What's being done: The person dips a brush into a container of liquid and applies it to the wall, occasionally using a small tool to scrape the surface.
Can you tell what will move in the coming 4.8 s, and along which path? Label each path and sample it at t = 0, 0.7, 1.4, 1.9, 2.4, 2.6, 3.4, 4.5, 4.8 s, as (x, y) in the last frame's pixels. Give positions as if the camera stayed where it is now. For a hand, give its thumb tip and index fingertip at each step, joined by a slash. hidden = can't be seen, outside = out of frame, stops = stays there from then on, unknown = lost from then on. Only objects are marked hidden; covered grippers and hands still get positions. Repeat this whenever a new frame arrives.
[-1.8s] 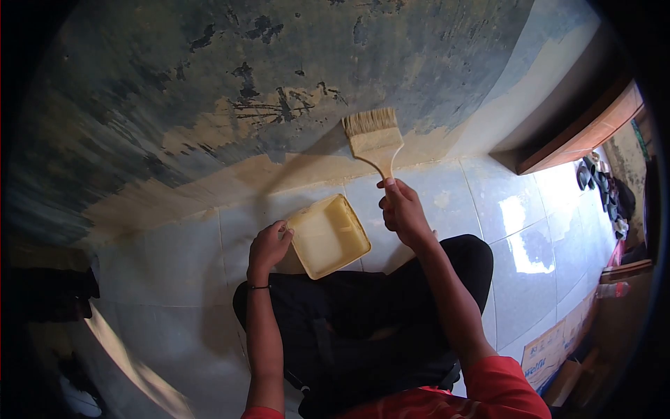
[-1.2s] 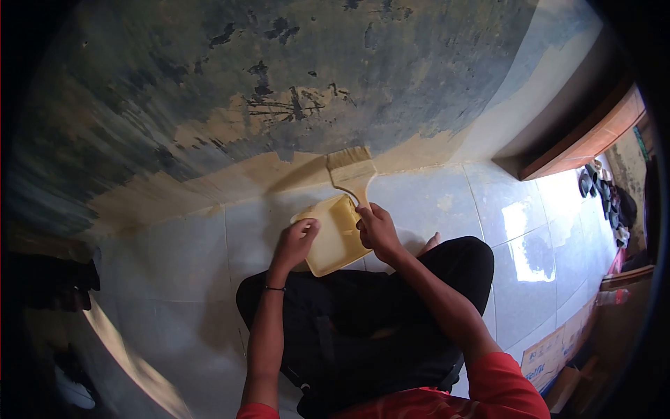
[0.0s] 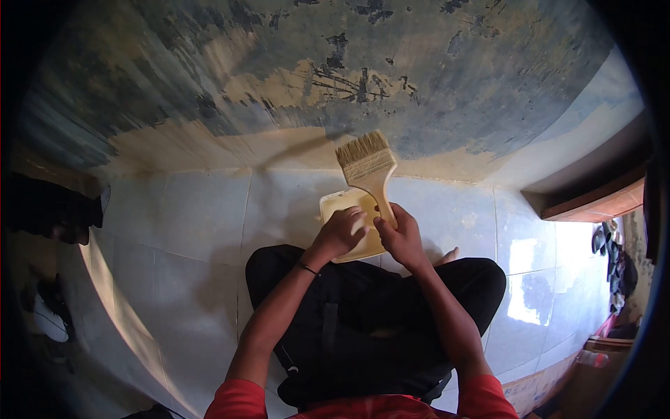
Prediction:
wide paintbrush with red-tipped handle: (371, 173) (367, 177) (369, 227) (375, 219) (379, 219) (371, 224) (369, 214) stops
left hand: (366, 233)/(364, 212) (333, 197)/(331, 190) (320, 207)/(315, 211) (325, 207)/(323, 210) (328, 204)/(326, 204) (329, 203)/(325, 203) (327, 207)/(338, 193) (344, 215)/(346, 203) (337, 202)/(338, 195)
right hand: (377, 219)/(375, 212) (379, 216)/(379, 215) (392, 218)/(393, 217) (392, 217)/(405, 219) (394, 215)/(406, 220) (383, 224)/(395, 227) (388, 209)/(404, 213) stops

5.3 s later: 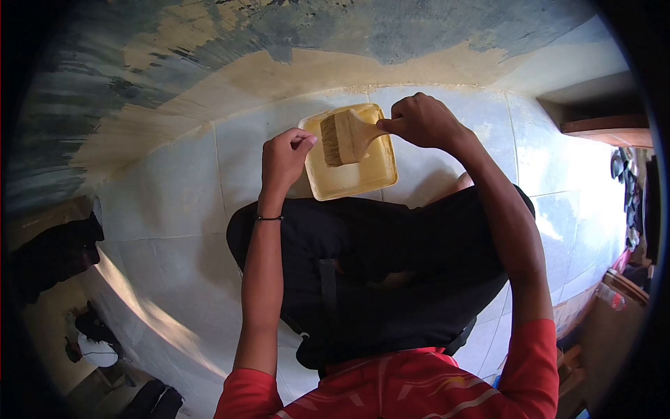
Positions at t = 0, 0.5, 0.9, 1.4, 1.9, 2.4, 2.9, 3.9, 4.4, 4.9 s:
wide paintbrush with red-tipped handle: (358, 135) (357, 136) (368, 137) (368, 139) (373, 139) (354, 153) (347, 153) (379, 79) (383, 83) (363, 111)
left hand: (311, 138)/(309, 136) (297, 121)/(293, 148) (275, 114)/(304, 141) (296, 120)/(300, 130) (300, 129)/(293, 127) (296, 131)/(288, 131) (293, 131)/(288, 130) (293, 131)/(289, 130) (297, 130)/(292, 131) (297, 131)/(295, 131)
right hand: (381, 124)/(403, 128) (380, 125)/(402, 128) (387, 127)/(409, 127) (386, 129)/(408, 130) (392, 131)/(411, 130) (368, 151)/(390, 149) (370, 143)/(391, 144) (433, 98)/(451, 82) (433, 101)/(453, 83) (406, 118)/(425, 105)

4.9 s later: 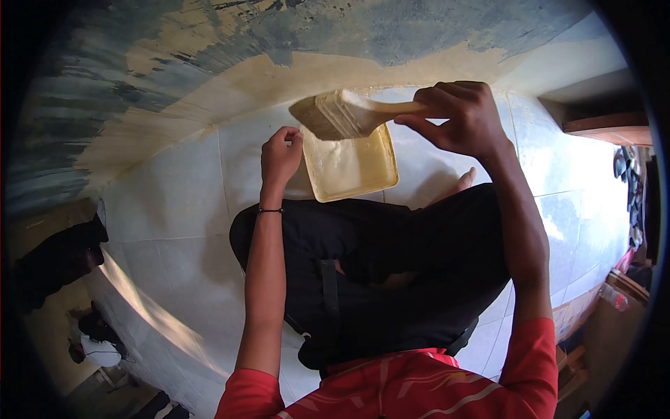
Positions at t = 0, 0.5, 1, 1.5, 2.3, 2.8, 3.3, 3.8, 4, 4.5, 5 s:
wide paintbrush with red-tipped handle: (361, 113) (370, 145) (359, 154) (351, 160) (363, 104) (376, 80) (375, 83) (367, 92) (362, 92) (346, 140) (341, 147)
right hand: (404, 119)/(423, 106) (393, 141)/(413, 133) (375, 152)/(396, 151) (371, 149)/(392, 148) (411, 111)/(428, 99) (430, 97)/(448, 85) (427, 99)/(446, 86) (420, 101)/(439, 93) (407, 104)/(425, 97) (371, 133)/(389, 137) (363, 143)/(382, 141)

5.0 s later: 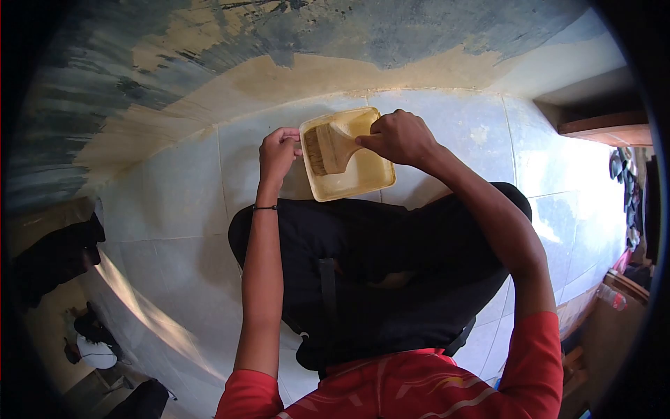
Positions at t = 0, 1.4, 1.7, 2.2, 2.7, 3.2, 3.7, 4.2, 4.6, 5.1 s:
wide paintbrush with red-tipped handle: (340, 147) (337, 152) (337, 153) (336, 153) (357, 127) (358, 126) (371, 132) (378, 145) (379, 135) (364, 133)
right hand: (362, 142)/(379, 141) (360, 148)/(376, 151) (360, 149)/(375, 151) (358, 149)/(373, 152) (388, 132)/(402, 125) (395, 116)/(402, 100) (377, 110)/(385, 102) (352, 123)/(376, 120) (350, 139)/(375, 130) (342, 140)/(366, 125)

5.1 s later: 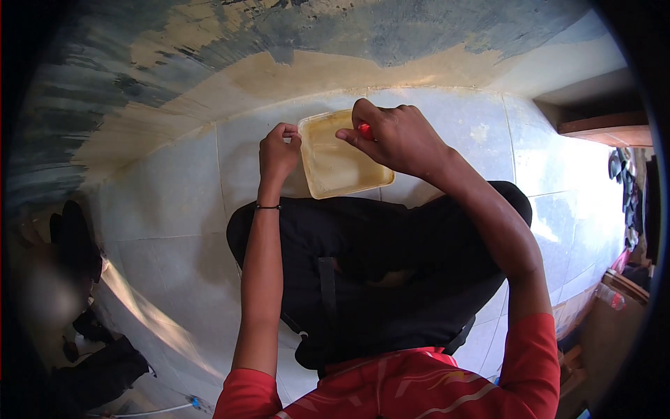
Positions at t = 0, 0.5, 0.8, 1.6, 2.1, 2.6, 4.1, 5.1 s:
wide paintbrush with red-tipped handle: (365, 131) (358, 135) (358, 135) (386, 126) (376, 152) (385, 141) (359, 132) (391, 100)
right hand: (343, 137)/(367, 123) (341, 138)/(362, 124) (342, 138)/(361, 124) (375, 96)/(392, 101) (355, 132)/(374, 128) (354, 130)/(377, 127) (347, 137)/(362, 123) (452, 52)/(443, 54)

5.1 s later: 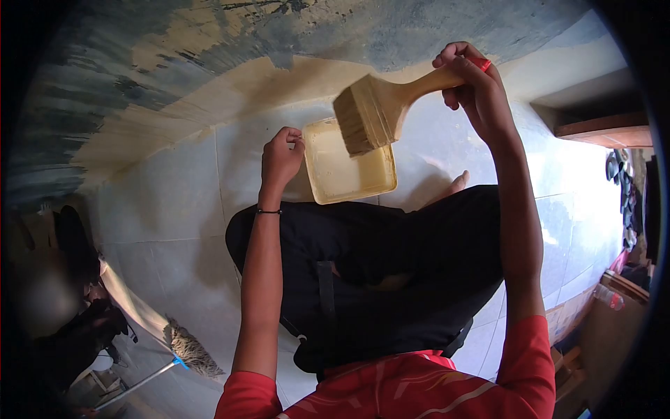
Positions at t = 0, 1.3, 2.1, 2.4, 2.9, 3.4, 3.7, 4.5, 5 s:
wide paintbrush with red-tipped handle: (388, 105) (356, 174) (354, 176) (354, 176) (354, 177) (358, 168) (347, 124) stops
right hand: (448, 57)/(440, 59) (342, 145)/(353, 148) (337, 144)/(349, 148) (336, 141)/(349, 146) (335, 140)/(349, 145) (346, 141)/(354, 136) (355, 128)/(359, 111) (348, 139)/(348, 123) (347, 137)/(350, 118)

